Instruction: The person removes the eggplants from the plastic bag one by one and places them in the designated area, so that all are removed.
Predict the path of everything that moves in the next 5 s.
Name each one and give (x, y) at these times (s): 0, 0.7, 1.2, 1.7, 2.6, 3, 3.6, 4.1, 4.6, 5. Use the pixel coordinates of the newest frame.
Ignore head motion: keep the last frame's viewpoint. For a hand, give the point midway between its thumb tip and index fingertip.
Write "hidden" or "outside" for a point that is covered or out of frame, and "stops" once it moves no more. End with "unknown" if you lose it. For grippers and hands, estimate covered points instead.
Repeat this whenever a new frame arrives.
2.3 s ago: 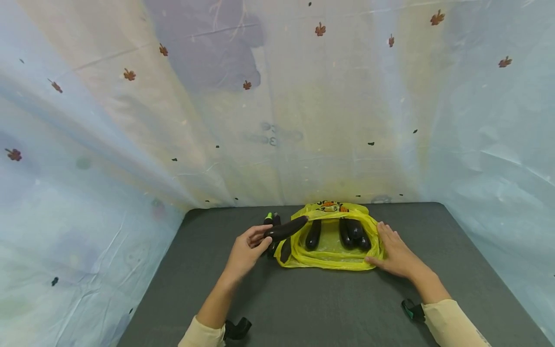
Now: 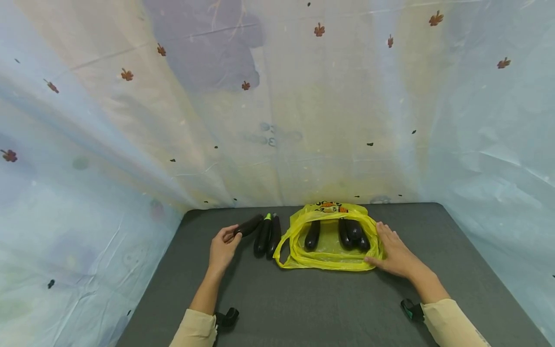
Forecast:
left hand: (236, 231) (237, 241) (237, 248) (237, 250) (239, 241) (253, 240) (271, 239) (286, 238) (298, 239) (304, 240)

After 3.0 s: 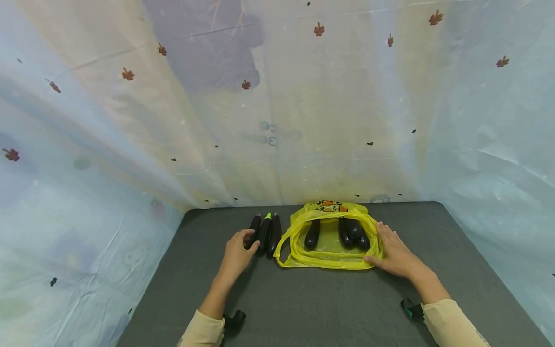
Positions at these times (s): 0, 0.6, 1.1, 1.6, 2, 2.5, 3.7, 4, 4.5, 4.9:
dark eggplant with green stem: (313, 234) (313, 234) (313, 234) (313, 234) (313, 234) (312, 234) (312, 233) (311, 234) (307, 237) (300, 240)
left hand: (253, 239) (271, 238) (286, 237) (298, 238) (305, 239) (309, 240) (306, 239) (304, 241) (299, 244) (293, 247)

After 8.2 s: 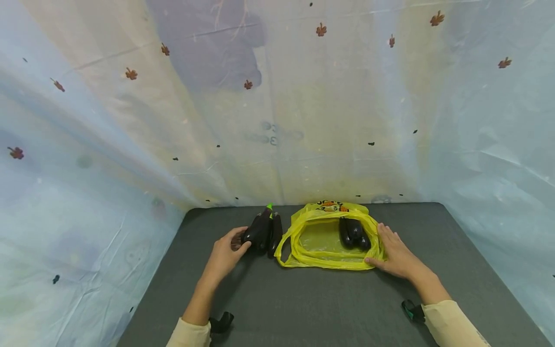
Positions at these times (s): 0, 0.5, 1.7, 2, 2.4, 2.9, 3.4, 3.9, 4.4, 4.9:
dark eggplant with green stem: (257, 228) (249, 228) (239, 228) stops
left hand: (245, 237) (240, 235) (229, 236) (228, 237) stops

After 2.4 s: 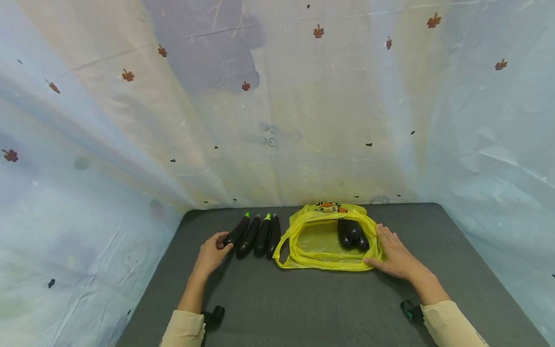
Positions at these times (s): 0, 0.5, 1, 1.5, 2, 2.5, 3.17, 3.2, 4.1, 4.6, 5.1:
left hand: (226, 240) (227, 243) (227, 244) (226, 243) (226, 243) (227, 243) (226, 241) (226, 241) (241, 234) (260, 236) (279, 238)

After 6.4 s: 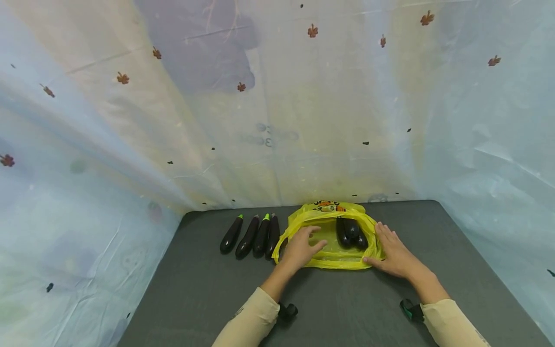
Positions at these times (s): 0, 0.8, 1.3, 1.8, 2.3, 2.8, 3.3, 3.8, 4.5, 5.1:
plump dark eggplant: (351, 229) (351, 229) (351, 229) (351, 229) (351, 229) (351, 229) (348, 229) (344, 227) (337, 228) (326, 232)
left hand: (321, 236) (338, 231) (345, 230) (348, 231) (349, 230) (348, 229) (345, 228) (340, 228) (330, 233) (318, 239)

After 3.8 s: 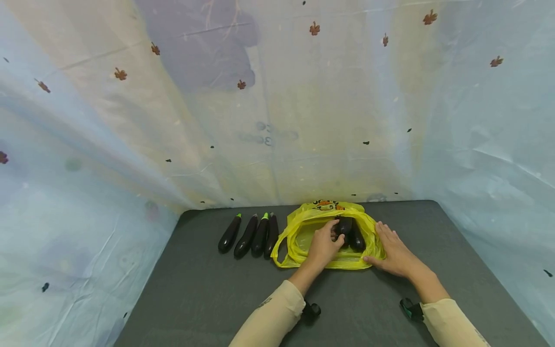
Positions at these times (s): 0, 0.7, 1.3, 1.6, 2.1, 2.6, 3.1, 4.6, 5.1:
plump dark eggplant: (343, 227) (337, 228) (325, 232) (318, 234) (306, 234) (299, 235) (293, 234) (244, 222) (229, 223)
left hand: (339, 228) (330, 233) (317, 239) (310, 240) (297, 242) (288, 244) (278, 242) (232, 232) (218, 233)

